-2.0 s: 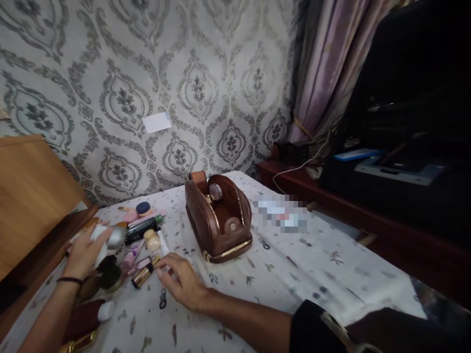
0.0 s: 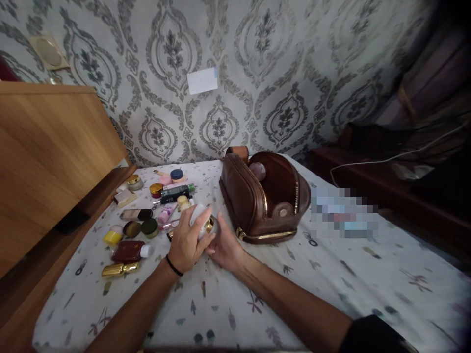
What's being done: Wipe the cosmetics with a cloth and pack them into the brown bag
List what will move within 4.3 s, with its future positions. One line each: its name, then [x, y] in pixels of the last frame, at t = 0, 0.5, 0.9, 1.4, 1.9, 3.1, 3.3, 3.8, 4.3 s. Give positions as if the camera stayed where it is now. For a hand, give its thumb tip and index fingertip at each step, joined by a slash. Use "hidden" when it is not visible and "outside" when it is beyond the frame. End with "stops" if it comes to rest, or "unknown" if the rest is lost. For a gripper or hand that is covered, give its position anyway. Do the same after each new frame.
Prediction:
white cloth: [198, 218] [194, 224] [184, 233] [183, 229] [195, 231] [190, 231] [189, 231] [192, 233] [189, 238]
frosted jar with gold lid: [208, 226] [203, 229] [197, 231] [197, 231] [206, 220] [199, 222] [197, 221] [202, 232] [198, 233]
left hand: [209, 229]/[209, 208] [200, 217]/[202, 221] [191, 208]/[194, 220] [181, 203]/[193, 219] [189, 209]/[196, 203] unknown
right hand: [215, 210]/[200, 220] [205, 222]/[203, 209] [191, 242]/[195, 211] [188, 243]/[194, 215] [205, 217]/[205, 214] [208, 217]/[203, 218] [208, 217]/[202, 221] [204, 219]/[197, 221] [204, 219]/[199, 224]

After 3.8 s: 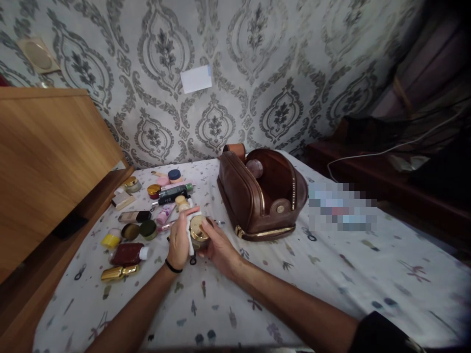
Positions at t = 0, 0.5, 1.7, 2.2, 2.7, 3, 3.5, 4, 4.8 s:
white cloth: [190, 233] [187, 238] hidden [184, 238] [186, 238] [188, 238] [177, 231] [182, 238] [185, 236]
frosted jar with gold lid: [199, 231] [196, 233] [192, 231] [194, 230] [192, 234] [200, 231] [189, 231] [196, 231] [194, 226]
right hand: [201, 219]/[195, 221] [201, 219]/[196, 224] [197, 231]/[194, 226] [203, 223]/[194, 226] [201, 218]/[189, 229] [205, 212]/[195, 221] [194, 226]/[196, 226] [200, 216]/[196, 222] [198, 220]/[190, 221]

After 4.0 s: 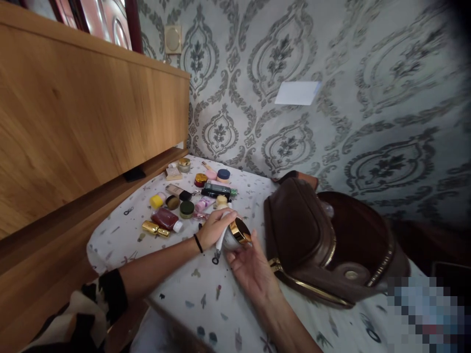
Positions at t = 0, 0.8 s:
left hand: [238, 210]/[239, 221] [230, 204]/[240, 217]

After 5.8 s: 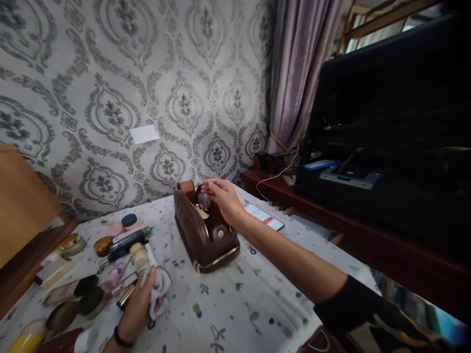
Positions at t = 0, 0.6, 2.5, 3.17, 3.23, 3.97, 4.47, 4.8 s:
white cloth: [151, 284] [143, 277] hidden [43, 260] [44, 257] [74, 237] [94, 226] [137, 252]
frosted jar with gold lid: [71, 245] [71, 245] [71, 245] [71, 245] [71, 245] [76, 243] [107, 228] [151, 257]
right hand: [207, 182]/[201, 184] [151, 268]/[147, 272] [145, 278]/[145, 283] [144, 279]/[144, 283] [143, 278]/[143, 284] [141, 277]/[144, 284] [145, 266]/[146, 271] [162, 246]/[151, 256]

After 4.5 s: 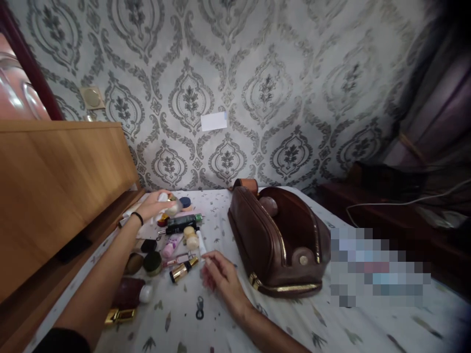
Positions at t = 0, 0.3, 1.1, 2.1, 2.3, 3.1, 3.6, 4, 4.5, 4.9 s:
white cloth: [163, 200] [198, 240] [207, 267] [182, 283] [187, 276] [205, 254] [194, 252] [197, 253] [197, 250] [196, 250]
frosted jar with gold lid: [173, 205] [211, 250] [218, 266] [204, 267] [205, 272] [219, 256] [210, 256] [214, 253] [213, 262] [211, 264]
left hand: [176, 201]/[173, 195] [214, 247]/[213, 230] [212, 257]/[215, 242] [202, 244]/[195, 250] unknown
right hand: [204, 257]/[200, 260] [221, 242]/[207, 248] [217, 257]/[213, 251] [198, 287]/[201, 255] [198, 295]/[200, 256] [213, 256]/[212, 245] [219, 248]/[209, 246] [222, 242]/[209, 245] [220, 248]/[211, 251] [213, 254]/[206, 254]

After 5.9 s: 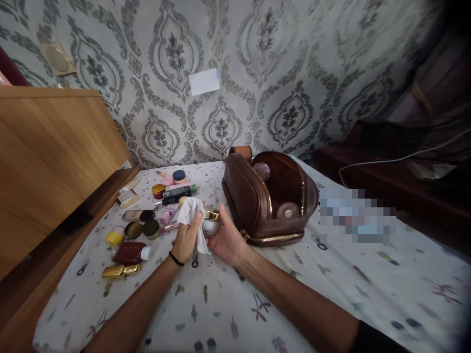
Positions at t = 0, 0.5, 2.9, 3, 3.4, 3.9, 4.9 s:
frosted jar with gold lid: [210, 223] [205, 221] [203, 212] [203, 210] [198, 212] [206, 207] [284, 150]
left hand: [201, 210]/[203, 204] [193, 204]/[199, 204] [189, 205]/[191, 196] [190, 203]/[192, 193] [197, 210]/[193, 195] [199, 210]/[199, 203] [206, 215]/[208, 212]
right hand: [217, 202]/[198, 208] [215, 206]/[205, 208] [212, 206]/[209, 206] [212, 206]/[210, 205] [203, 216]/[205, 203] [202, 218]/[213, 197] [274, 161]/[282, 146]

